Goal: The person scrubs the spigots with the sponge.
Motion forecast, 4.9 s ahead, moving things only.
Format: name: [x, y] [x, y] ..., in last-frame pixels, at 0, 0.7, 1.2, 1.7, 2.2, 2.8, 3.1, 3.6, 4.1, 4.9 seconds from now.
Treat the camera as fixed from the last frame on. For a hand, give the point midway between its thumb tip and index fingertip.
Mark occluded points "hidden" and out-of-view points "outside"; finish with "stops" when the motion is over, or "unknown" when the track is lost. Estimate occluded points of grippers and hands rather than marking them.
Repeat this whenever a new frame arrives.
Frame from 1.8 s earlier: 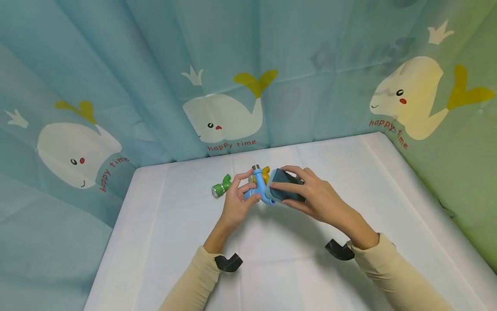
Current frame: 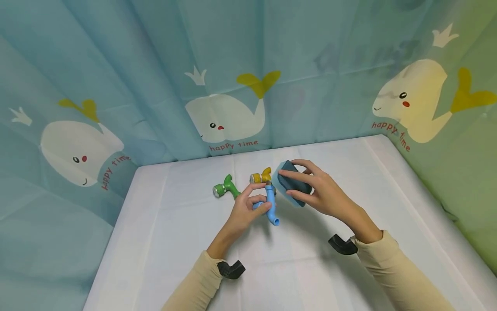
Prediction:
blue spigot: [270, 204] [270, 209] [262, 207] [261, 205] [262, 202] [261, 199] [264, 199] [276, 194] [289, 183] [306, 171]
blue sponge with dark grip: [291, 182] [292, 191] [289, 192] [288, 197] [295, 188] [289, 197] [298, 196] [336, 199] [351, 207] [363, 211]
left hand: [269, 196] [276, 202] [273, 203] [272, 203] [267, 196] [257, 186] [259, 184] [272, 189] [288, 186] [306, 172]
right hand: [286, 185] [286, 192] [282, 196] [280, 198] [286, 190] [279, 197] [290, 195] [330, 195] [348, 201] [359, 205]

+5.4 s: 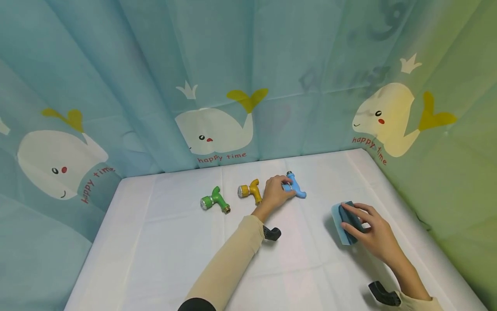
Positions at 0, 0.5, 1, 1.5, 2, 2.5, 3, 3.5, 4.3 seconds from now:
yellow spigot: [252, 190] [252, 190] [252, 190] [251, 191] [252, 190] [250, 187] [241, 195] [243, 201] [249, 218]
blue sponge with dark grip: [347, 223] [346, 223] [341, 219] [337, 219] [335, 222] [329, 218] [319, 214] [274, 205] [260, 205]
left hand: [294, 187] [292, 184] [261, 184] [256, 195] [257, 196] [255, 190] [244, 201] [246, 201] [252, 208]
right hand: [344, 217] [342, 218] [338, 215] [335, 214] [332, 216] [325, 213] [315, 210] [273, 202] [257, 210]

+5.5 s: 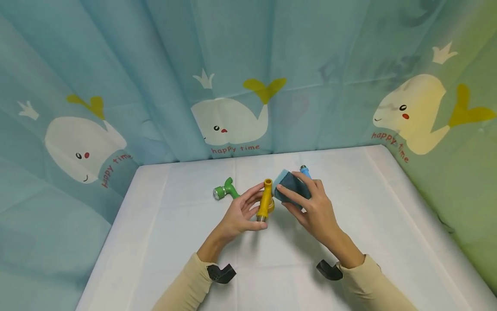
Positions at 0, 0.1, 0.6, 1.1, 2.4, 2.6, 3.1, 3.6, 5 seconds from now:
blue sponge with dark grip: [290, 188] [286, 191] [284, 192] [293, 190] [283, 200] [283, 202] [281, 208] [282, 203] [279, 197]
right hand: [279, 197] [278, 199] [276, 196] [284, 192] [275, 209] [275, 215] [274, 221] [275, 214] [272, 194]

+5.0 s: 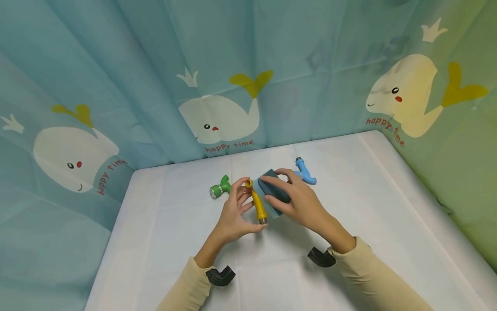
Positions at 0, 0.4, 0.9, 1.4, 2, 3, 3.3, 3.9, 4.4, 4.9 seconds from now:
yellow spigot: [258, 202] [256, 203] [252, 200] [247, 196] [239, 197] [243, 198] [237, 199] [249, 202] [246, 196] [248, 201]
blue sponge with dark grip: [272, 192] [275, 193] [277, 191] [280, 190] [284, 194] [292, 192] [293, 193] [277, 199] [263, 200] [265, 197]
left hand: [257, 203] [256, 206] [250, 205] [245, 199] [239, 191] [243, 191] [232, 189] [243, 193] [244, 194] [244, 197]
right hand: [265, 190] [267, 190] [267, 188] [272, 189] [278, 192] [286, 190] [287, 191] [271, 197] [257, 201] [255, 201]

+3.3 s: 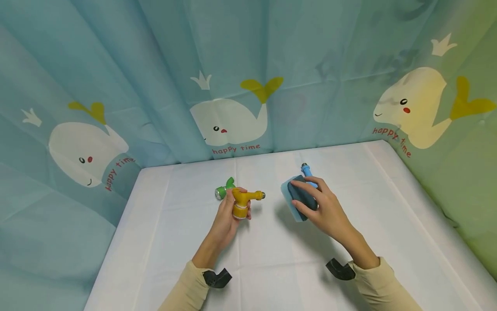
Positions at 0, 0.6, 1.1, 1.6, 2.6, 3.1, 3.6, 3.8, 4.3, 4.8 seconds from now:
yellow spigot: [243, 201] [256, 204] [253, 198] [254, 203] [260, 211] [259, 211] [252, 218] [258, 209] [258, 212] [260, 214]
blue sponge with dark grip: [299, 198] [284, 202] [270, 203] [272, 200] [271, 190] [269, 188] [264, 200] [272, 185] [272, 183] [278, 184]
left hand: [239, 191] [249, 196] [251, 196] [251, 200] [253, 205] [253, 203] [251, 203] [253, 204] [255, 210] [257, 217]
right hand: [293, 195] [277, 200] [264, 204] [262, 204] [263, 199] [263, 198] [260, 208] [263, 199] [266, 187] [270, 189]

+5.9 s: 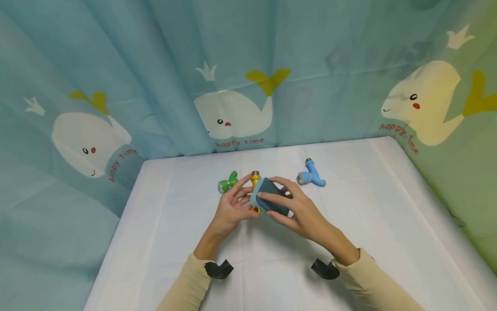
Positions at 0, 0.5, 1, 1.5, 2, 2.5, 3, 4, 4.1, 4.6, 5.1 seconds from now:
yellow spigot: [255, 192] [255, 193] [256, 184] [255, 191] [253, 189] [254, 191] [250, 196] [251, 197] [252, 198] [256, 202] [252, 196]
blue sponge with dark grip: [269, 197] [280, 194] [274, 196] [280, 192] [277, 194] [285, 190] [294, 191] [293, 196] [293, 196] [285, 198] [282, 195]
left hand: [253, 194] [250, 189] [257, 193] [252, 190] [247, 186] [245, 185] [244, 186] [249, 197] [251, 194] [253, 197] [246, 188]
right hand: [265, 206] [270, 199] [267, 204] [269, 201] [272, 194] [275, 193] [285, 191] [285, 196] [286, 196] [279, 197] [279, 191]

